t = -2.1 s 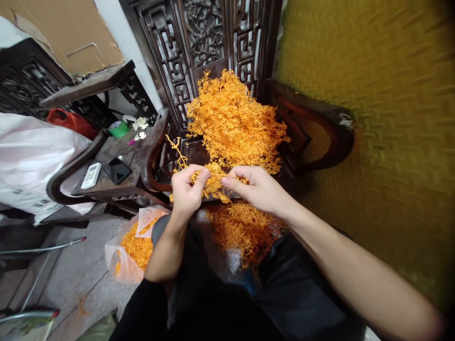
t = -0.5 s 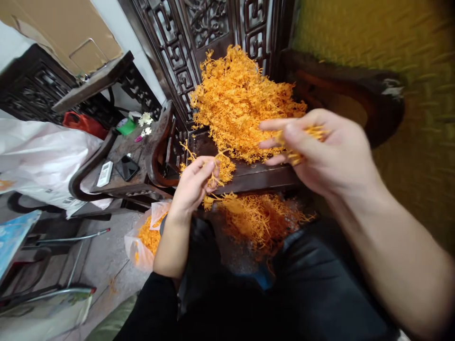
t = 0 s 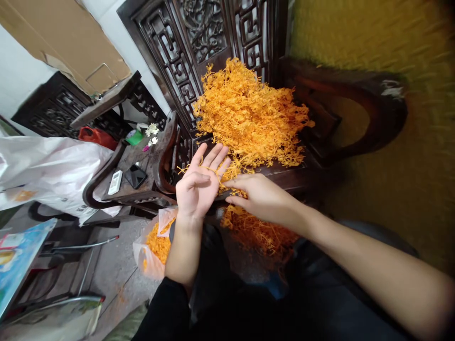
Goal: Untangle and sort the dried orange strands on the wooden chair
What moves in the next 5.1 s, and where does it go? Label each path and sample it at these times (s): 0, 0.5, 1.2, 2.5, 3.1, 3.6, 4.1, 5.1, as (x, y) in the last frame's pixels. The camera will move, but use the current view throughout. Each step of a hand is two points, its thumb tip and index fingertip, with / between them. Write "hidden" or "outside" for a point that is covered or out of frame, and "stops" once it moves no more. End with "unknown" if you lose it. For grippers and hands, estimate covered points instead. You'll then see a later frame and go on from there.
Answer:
branched orange sprig: (226, 182) (287, 139) (227, 187) (217, 184) (209, 184) (219, 187) (212, 186) (229, 193)
left hand: (210, 171)/(211, 144) (169, 166)/(174, 151) (233, 197)/(231, 170) (228, 163)/(224, 177) (224, 166)/(225, 168) (230, 168)/(230, 170) (207, 161)/(211, 163) unknown
right hand: (226, 197)/(219, 189) (268, 164)/(261, 167) (242, 189)/(232, 186) (232, 180)/(238, 189) (255, 173)/(267, 167) (228, 174)/(231, 179) (234, 182)/(231, 185) (228, 189)/(239, 197)

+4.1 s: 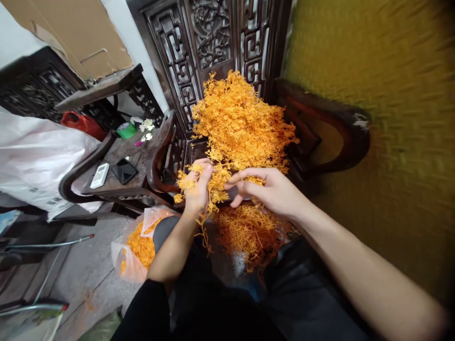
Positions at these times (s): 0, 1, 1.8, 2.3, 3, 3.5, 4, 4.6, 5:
branched orange sprig: (209, 188) (225, 196) (222, 201) (218, 198) (217, 205) (220, 215) (213, 219) (133, 198) (122, 198)
right hand: (231, 186)/(227, 188) (224, 192)/(234, 201) (231, 182)/(234, 184) (252, 169)/(247, 167) (240, 174)/(246, 185) (227, 186)/(228, 185) (224, 200)/(220, 201) (210, 165)/(213, 169) (204, 176)/(205, 166)

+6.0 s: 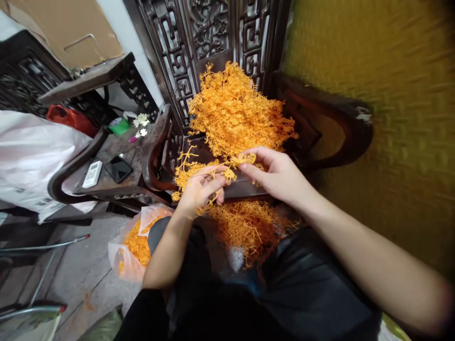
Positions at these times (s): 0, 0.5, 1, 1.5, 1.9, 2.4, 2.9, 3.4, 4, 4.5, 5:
branched orange sprig: (219, 174) (231, 191) (232, 184) (221, 195) (220, 199) (211, 190) (213, 190) (208, 177) (221, 185) (233, 188) (221, 199)
left hand: (227, 178)/(227, 167) (237, 193)/(239, 188) (210, 175)/(217, 166) (235, 183)/(228, 180) (234, 184)/(222, 187) (215, 178)/(210, 180) (217, 172)/(219, 170) (228, 177)/(203, 182) (221, 192)/(213, 191) (242, 194)/(236, 201) (212, 174)/(214, 188)
right hand: (238, 165)/(239, 159) (235, 188)/(238, 147) (240, 185)/(239, 180) (233, 185)/(230, 181) (237, 182)/(237, 183) (247, 188)/(248, 181) (245, 166)/(241, 161) (231, 180)/(231, 180) (255, 171)/(259, 161) (281, 139)/(280, 172) unknown

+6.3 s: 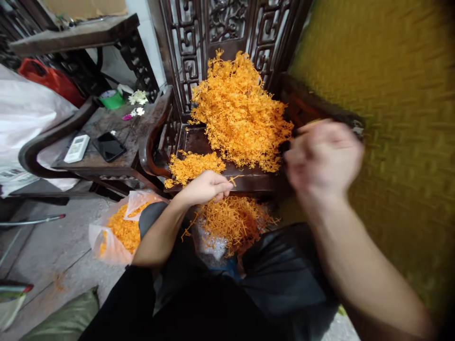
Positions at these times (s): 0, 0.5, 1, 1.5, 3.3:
branched orange sprig: (217, 197) (251, 216) hidden hidden hidden
left hand: (234, 185)/(227, 197) (248, 217)/(249, 220) unknown

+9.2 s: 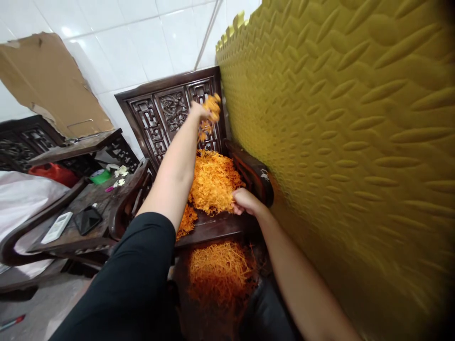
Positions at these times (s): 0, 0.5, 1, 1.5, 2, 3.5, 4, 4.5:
large tangled heap of orange strands: (215, 180) (205, 177) (201, 175) (198, 173) stops
leafy orange sprig: hidden (239, 175) (290, 203) (188, 226) (179, 243) (172, 277) (165, 248) (175, 232)
left hand: (222, 100)/(212, 102) (220, 187)/(223, 169) unknown
right hand: (226, 196)/(228, 197) (245, 173)/(242, 168) (253, 172)/(240, 167) (207, 204)/(196, 201) (205, 230)/(201, 230) (173, 257)/(186, 257) (171, 256)/(179, 236) (182, 226)/(187, 224)

